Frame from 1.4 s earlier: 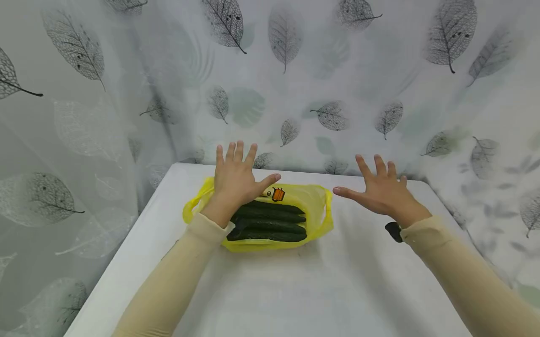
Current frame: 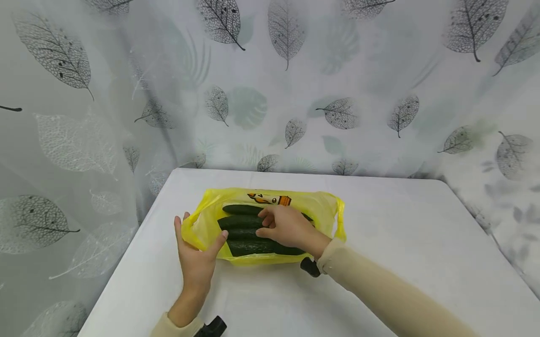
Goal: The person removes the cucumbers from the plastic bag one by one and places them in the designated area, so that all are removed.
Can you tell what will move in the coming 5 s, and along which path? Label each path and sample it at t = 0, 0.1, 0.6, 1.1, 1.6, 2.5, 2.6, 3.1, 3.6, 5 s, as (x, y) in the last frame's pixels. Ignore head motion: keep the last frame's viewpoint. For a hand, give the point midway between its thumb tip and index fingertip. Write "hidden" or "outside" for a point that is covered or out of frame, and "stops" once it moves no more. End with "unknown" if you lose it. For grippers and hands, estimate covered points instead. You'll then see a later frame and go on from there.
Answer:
dark green cucumber: (265, 248) (265, 248) (266, 248) (267, 249) (268, 251) (260, 225) (260, 221) (308, 170) (422, 113) (415, 214)
left hand: (201, 223) (205, 223) (212, 230) (213, 231) (215, 232) (209, 234) (209, 234) (211, 235) (213, 237) (217, 233)
right hand: (260, 226) (258, 232) (258, 246) (258, 252) (260, 252) (272, 231) (273, 228) (304, 196) (383, 151) (415, 217)

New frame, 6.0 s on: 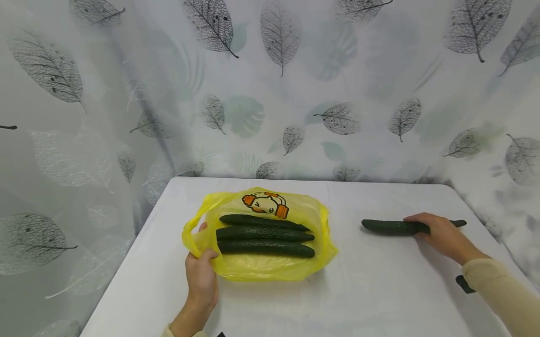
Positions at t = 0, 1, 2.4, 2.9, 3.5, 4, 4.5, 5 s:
right hand: (414, 229) (364, 188) (255, 216) (259, 234) (262, 247) (264, 253) (265, 253) (272, 248)

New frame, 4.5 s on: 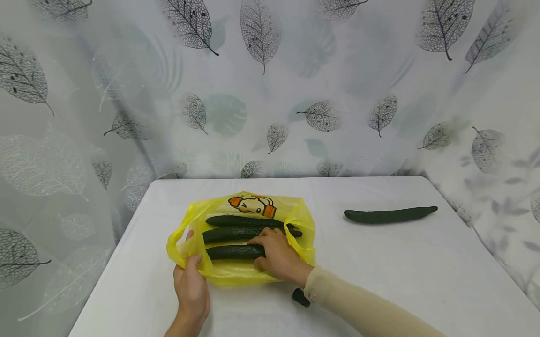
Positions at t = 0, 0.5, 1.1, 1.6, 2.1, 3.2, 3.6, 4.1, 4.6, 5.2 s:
dark green cucumber: (252, 252) (253, 245) (254, 231) (295, 195) (371, 136) (377, 216) (385, 226) (388, 232) (388, 232) (392, 242)
right hand: (254, 252) (260, 247) (267, 239) (297, 211) (355, 163) (383, 217) (391, 228) (392, 234) (392, 232) (360, 225)

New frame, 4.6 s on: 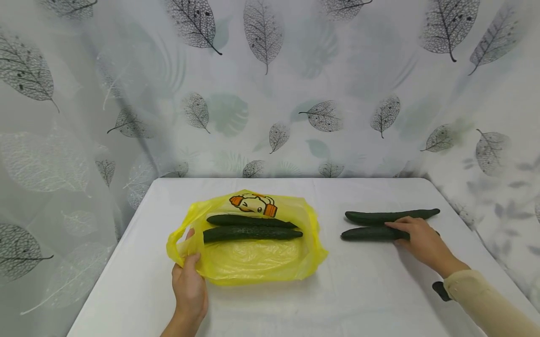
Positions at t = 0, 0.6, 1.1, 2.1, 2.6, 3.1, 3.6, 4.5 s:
right hand: (393, 234) (361, 226) (313, 217) (243, 225) (251, 235) (252, 239) (254, 243) (263, 242)

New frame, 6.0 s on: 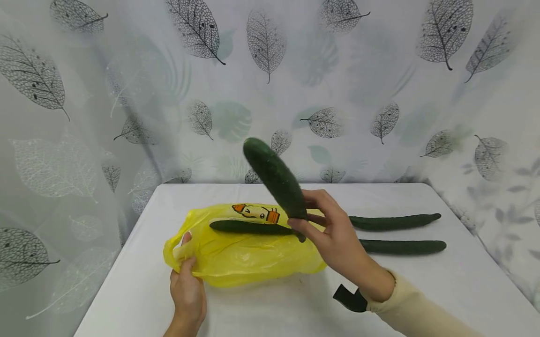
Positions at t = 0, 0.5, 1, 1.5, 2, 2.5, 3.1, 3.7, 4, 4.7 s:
dark green cucumber: (279, 183) (375, 145) (382, 205) (391, 241) (398, 259) (399, 259) (400, 258) (412, 273) stops
right hand: (293, 210) (362, 184) (396, 213) (410, 243) (413, 260) (412, 262) (404, 259) (349, 233) (299, 238) (251, 230)

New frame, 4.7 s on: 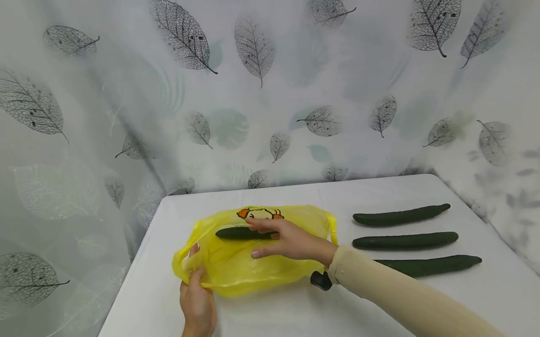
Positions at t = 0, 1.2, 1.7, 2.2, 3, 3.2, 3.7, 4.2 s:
dark green cucumber: (260, 233) (259, 237) (259, 247) (259, 247) (258, 247) (259, 247) (253, 247) (259, 230)
right hand: (251, 235) (256, 247) (262, 248) (265, 247) (268, 246) (270, 247) (271, 247) (276, 238)

